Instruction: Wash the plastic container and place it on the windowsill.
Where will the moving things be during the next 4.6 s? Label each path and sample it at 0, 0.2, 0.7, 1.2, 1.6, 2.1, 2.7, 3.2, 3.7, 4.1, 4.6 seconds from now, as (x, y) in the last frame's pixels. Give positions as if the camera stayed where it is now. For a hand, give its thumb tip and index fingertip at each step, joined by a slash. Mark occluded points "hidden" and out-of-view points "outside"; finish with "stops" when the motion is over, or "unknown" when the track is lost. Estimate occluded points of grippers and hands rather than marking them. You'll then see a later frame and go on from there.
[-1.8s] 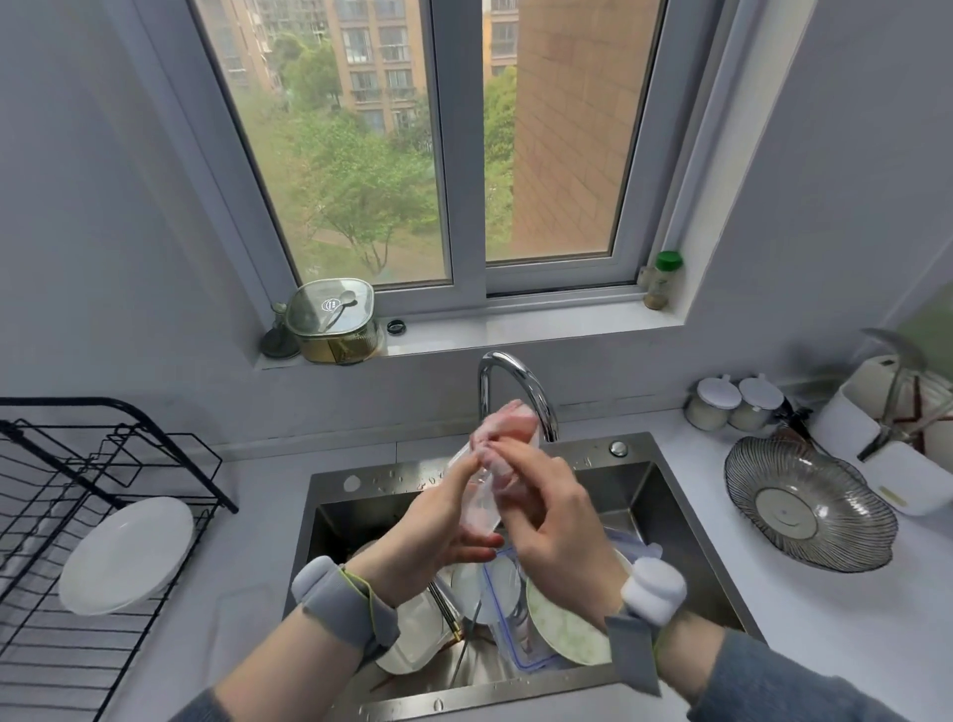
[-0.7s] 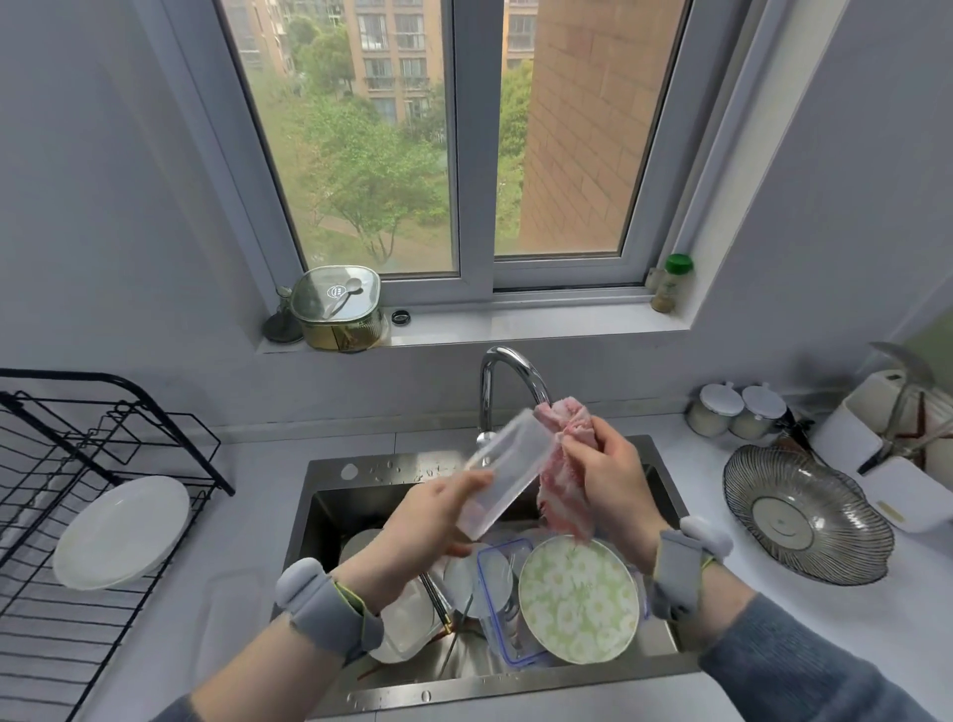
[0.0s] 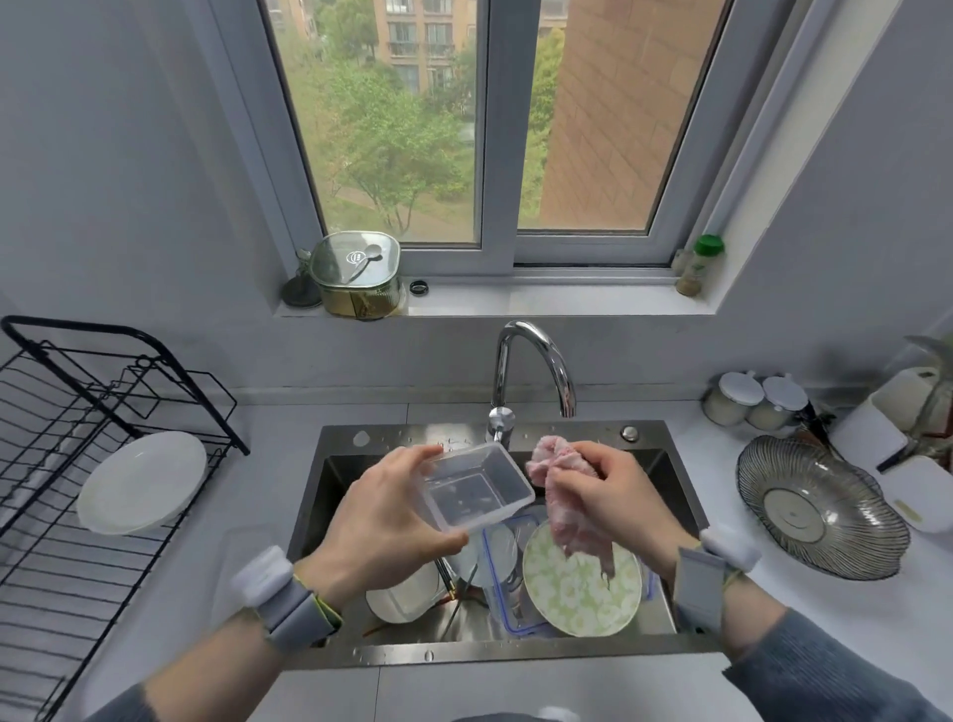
clear plastic container: (475, 487) (473, 516) (453, 556) (456, 556) (435, 606) (418, 704) (425, 704) (489, 691) stops
small blue-rimmed lid: hidden hidden hidden hidden hidden (647, 568) (647, 568) (647, 568) (645, 558) (646, 554) (687, 531)
pink dishcloth: (567, 499) (527, 551) (487, 614) (474, 611) (501, 630) (537, 660) (560, 669) (682, 627) (677, 607) (678, 591) (731, 544)
left hand: (477, 534)/(447, 436) (492, 558)/(470, 464) (466, 612)/(452, 516) (469, 606)/(461, 522) (459, 635)/(451, 542) outside/(395, 637) outside/(405, 621) (592, 612)/(584, 564) (607, 594)/(591, 562) (615, 609)/(599, 577) (642, 588)/(624, 558)
right hand: (552, 474)/(540, 465) (499, 508)/(495, 518) (455, 589)/(448, 587) (451, 586)/(432, 576) (482, 612)/(475, 617) (528, 649)/(524, 657) (563, 694)/(555, 684) (683, 607)/(669, 625) (667, 578)/(664, 585) (668, 561)/(668, 575) (719, 518)/(715, 536)

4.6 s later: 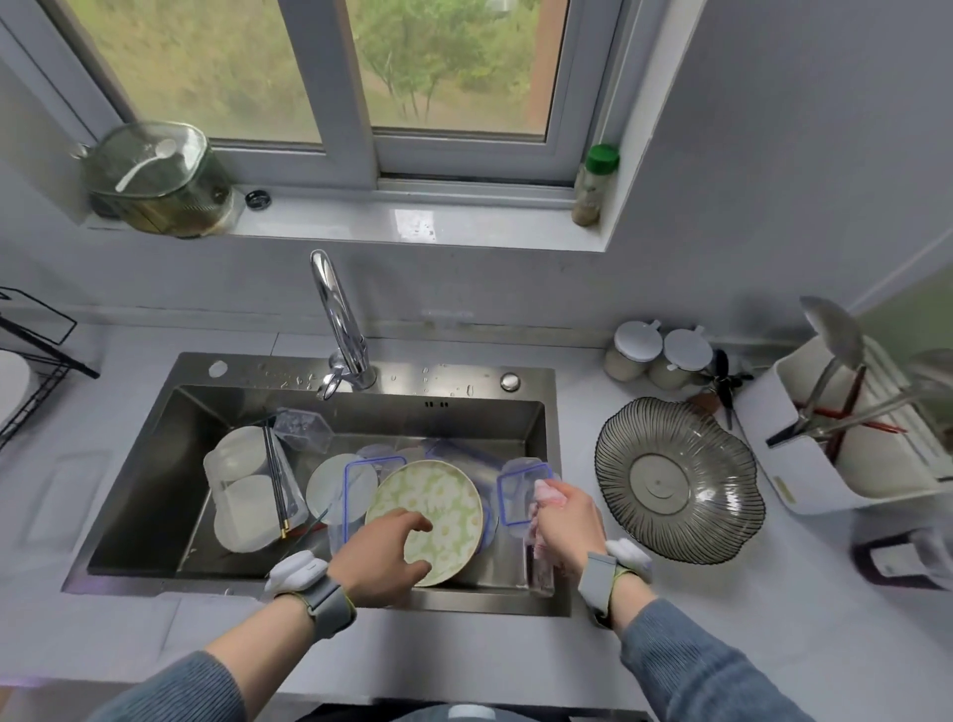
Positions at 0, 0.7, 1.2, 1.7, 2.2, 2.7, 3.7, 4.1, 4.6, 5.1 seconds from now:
small blue-rimmed lid: (526, 494) (424, 481) (318, 499) (307, 501) (268, 493) (252, 484) (255, 484) (255, 483) (252, 478) (250, 475)
pink dishcloth: (545, 518) (494, 516) (450, 524) (331, 493) (264, 496) (231, 488) (321, 470) (250, 469) (260, 458) (255, 454)
left hand: (429, 557)/(432, 522) (388, 464)/(415, 465) (284, 478)/(305, 493) (238, 477)/(276, 496) (203, 478)/(241, 508) (184, 477)/(218, 489) (177, 524)/(215, 501) (181, 468)/(221, 482) (159, 449)/(211, 470) (149, 448)/(207, 466)
right hand: (542, 489)/(531, 508) (496, 516)/(471, 490) (442, 519)/(435, 490) (314, 506)/(316, 479) (251, 515)/(247, 479) (243, 512)/(221, 462) (323, 457)/(324, 447) (236, 487)/(231, 473) (250, 472)/(248, 464) (250, 476)/(250, 461)

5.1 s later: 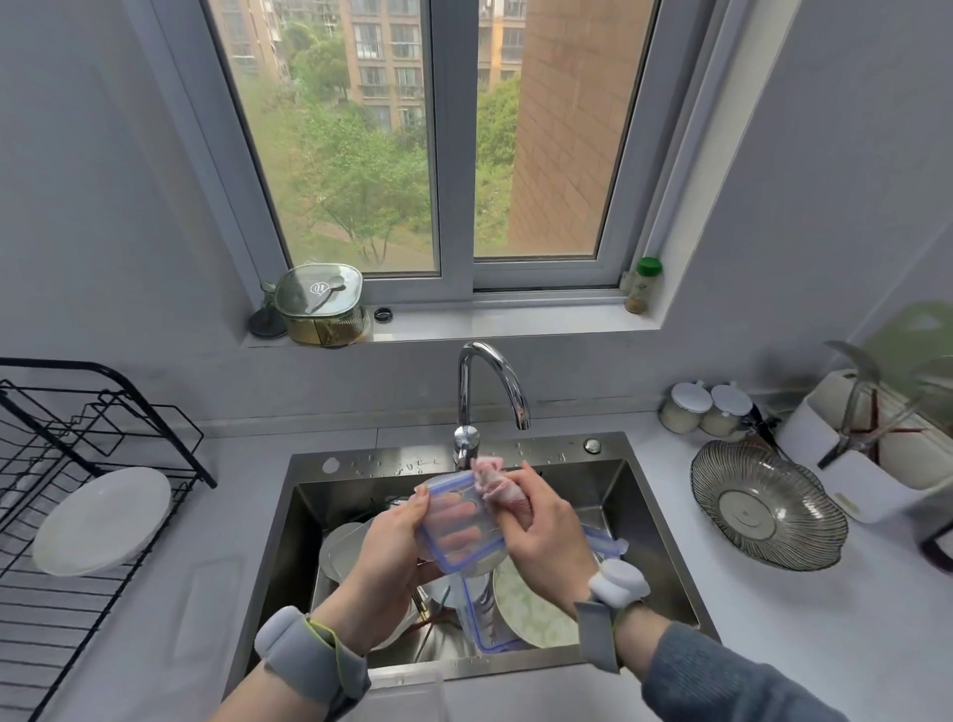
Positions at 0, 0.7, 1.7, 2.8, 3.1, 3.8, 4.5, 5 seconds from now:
small blue-rimmed lid: (462, 523) (482, 532) (457, 522) (446, 525) (442, 530) (445, 528) (449, 525) (449, 501)
pink dishcloth: (499, 487) (532, 504) (462, 508) (447, 512) (441, 533) (451, 520) (458, 482) (455, 558)
left hand: (426, 488)/(461, 503) (507, 583)/(477, 482) (443, 474)/(494, 494) (428, 476)/(489, 493) (420, 474)/(475, 493) (429, 473)/(484, 501) (443, 470)/(502, 499) (437, 472)/(489, 511)
right hand: (498, 506)/(495, 494) (514, 494)/(518, 488) (472, 529)/(455, 489) (462, 514)/(434, 482) (437, 546)/(417, 517) (449, 535)/(423, 502) (445, 496)/(430, 456) (440, 556)/(425, 553)

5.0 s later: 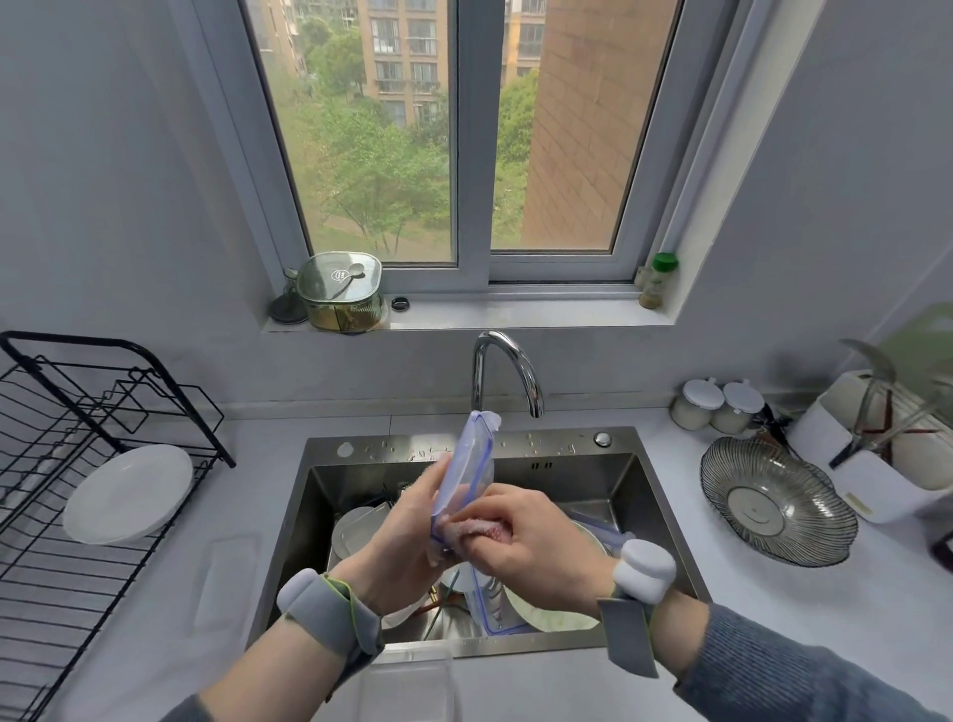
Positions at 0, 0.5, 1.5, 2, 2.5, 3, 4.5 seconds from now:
small blue-rimmed lid: (466, 479) (465, 513) (472, 500) (484, 496) (471, 477) (482, 510) (440, 538)
pink dishcloth: (472, 531) (552, 470) (489, 501) (499, 499) (529, 471) (529, 520) (512, 567)
left hand: (455, 450)/(504, 491) (450, 494)/(451, 488) (444, 476)/(458, 479) (455, 474)/(468, 478) (436, 459)/(454, 461) (482, 480)/(485, 479) (465, 568)/(439, 493)
right hand: (458, 529)/(443, 526) (541, 463)/(531, 453) (484, 532)/(467, 506) (492, 515)/(481, 493) (513, 476)/(512, 460) (519, 467)/(513, 465) (505, 565)/(509, 577)

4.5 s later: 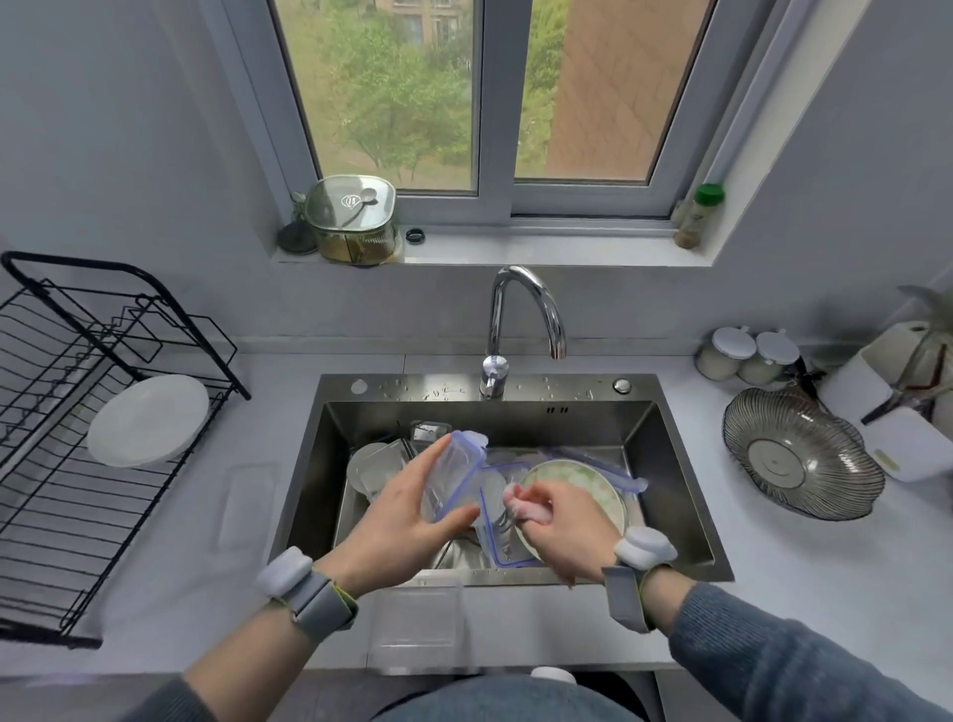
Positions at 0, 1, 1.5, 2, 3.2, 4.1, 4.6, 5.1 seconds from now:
clear plastic container: (417, 625) (427, 624) (426, 625) (449, 623) (463, 626) (465, 417) (518, 228) (517, 220)
small blue-rimmed lid: (454, 476) (432, 617) (426, 615) (449, 614) (465, 617) (465, 412) (517, 224) (516, 216)
pink dishcloth: (526, 508) (502, 561) (513, 572) stops
left hand: (479, 507)/(454, 432) (443, 667)/(440, 554) (380, 620)/(374, 621) (404, 616)/(403, 628) (447, 678)/(438, 591) (464, 451)/(428, 360) (512, 255)/(466, 172) (502, 238)/(471, 190)
right hand: (518, 506)/(522, 517) (478, 609)/(481, 595) (466, 610)/(481, 604) (484, 610)/(500, 621) (483, 660)/(474, 571) (486, 450)/(490, 356) (537, 258)/(561, 206) (532, 233)/(549, 213)

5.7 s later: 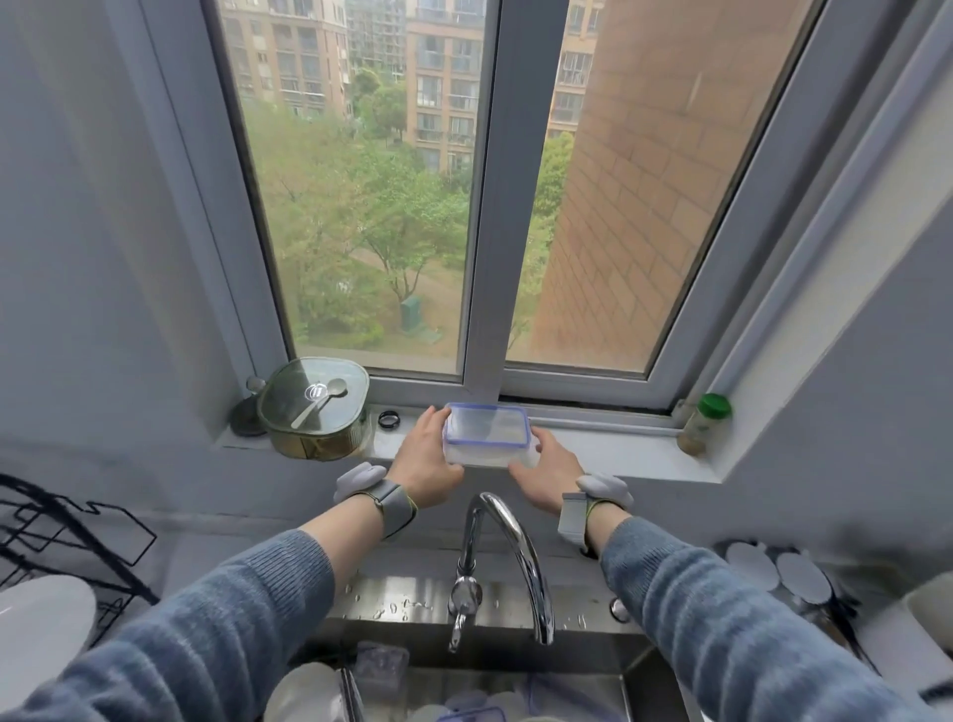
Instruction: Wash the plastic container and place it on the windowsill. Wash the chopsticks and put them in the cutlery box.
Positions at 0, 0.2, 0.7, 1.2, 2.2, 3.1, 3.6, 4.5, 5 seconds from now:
bunch of dark chopsticks: (350, 695) (350, 695) (350, 695) (350, 695) (350, 695) (350, 695) outside outside outside
left hand: (454, 465)/(447, 408) (432, 522)/(435, 463) outside outside outside outside outside outside outside
right hand: (514, 460)/(528, 426) (508, 487)/(504, 463) outside outside outside outside outside outside outside

